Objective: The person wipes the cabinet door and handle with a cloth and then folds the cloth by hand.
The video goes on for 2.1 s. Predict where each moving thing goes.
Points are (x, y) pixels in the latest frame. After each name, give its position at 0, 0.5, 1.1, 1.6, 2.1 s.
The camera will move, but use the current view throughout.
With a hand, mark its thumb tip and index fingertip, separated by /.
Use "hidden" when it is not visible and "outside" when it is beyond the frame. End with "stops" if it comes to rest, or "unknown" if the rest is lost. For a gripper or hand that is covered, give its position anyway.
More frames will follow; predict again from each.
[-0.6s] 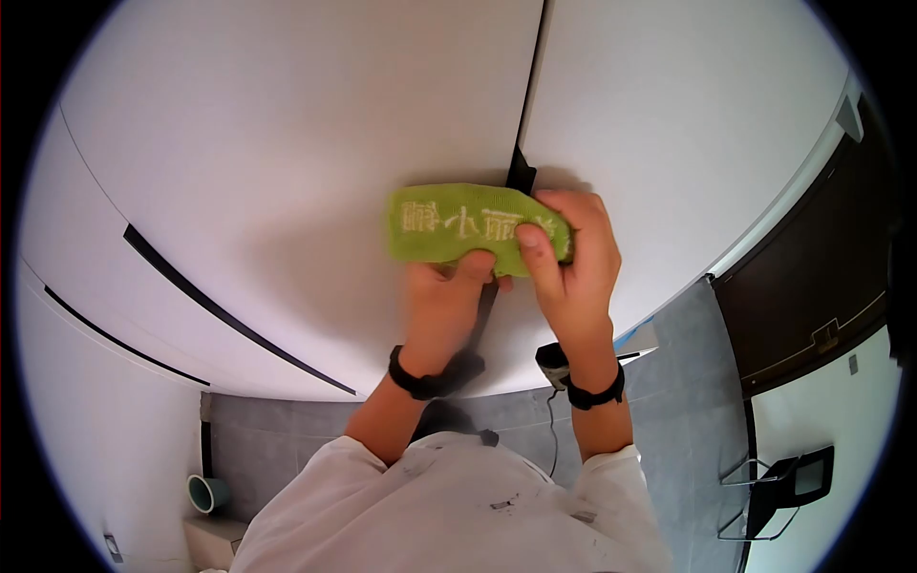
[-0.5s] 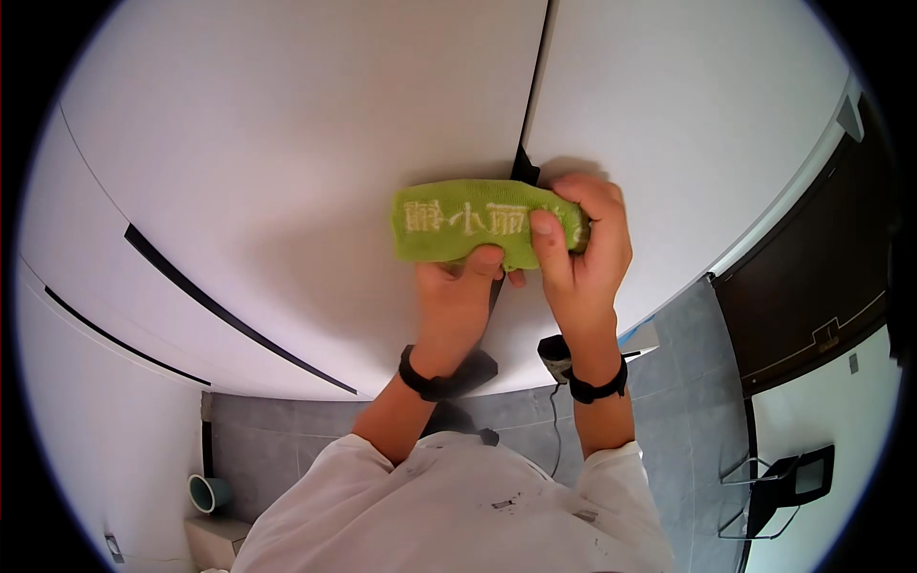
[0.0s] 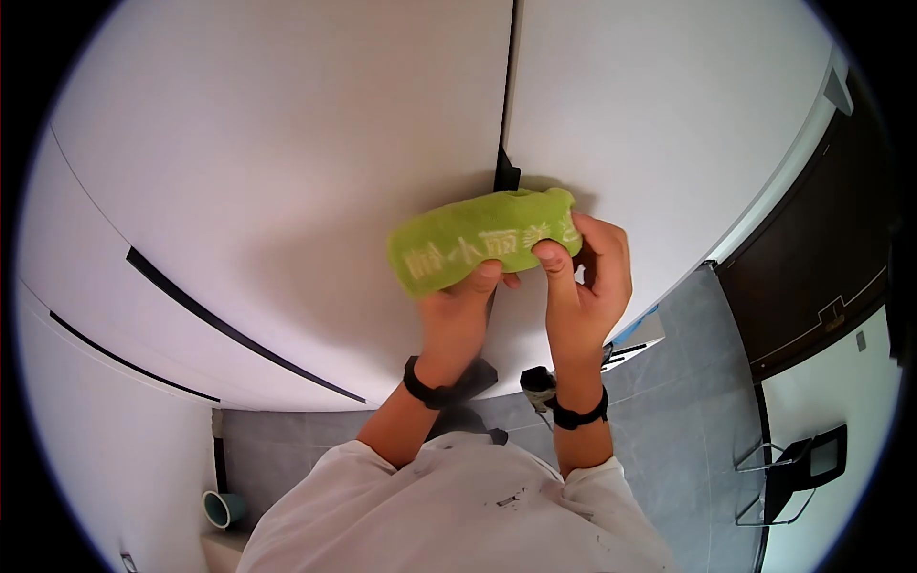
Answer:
green cloth with white lettering: (483, 241) (471, 237) (463, 241) (457, 229) (463, 247)
left hand: (493, 264)/(486, 231) (485, 251)/(478, 227) (483, 259)/(470, 227) (467, 241)/(460, 204) (467, 269)/(452, 232)
right hand: (538, 243)/(567, 218) (540, 210)/(546, 181) (537, 216)/(538, 194) stops

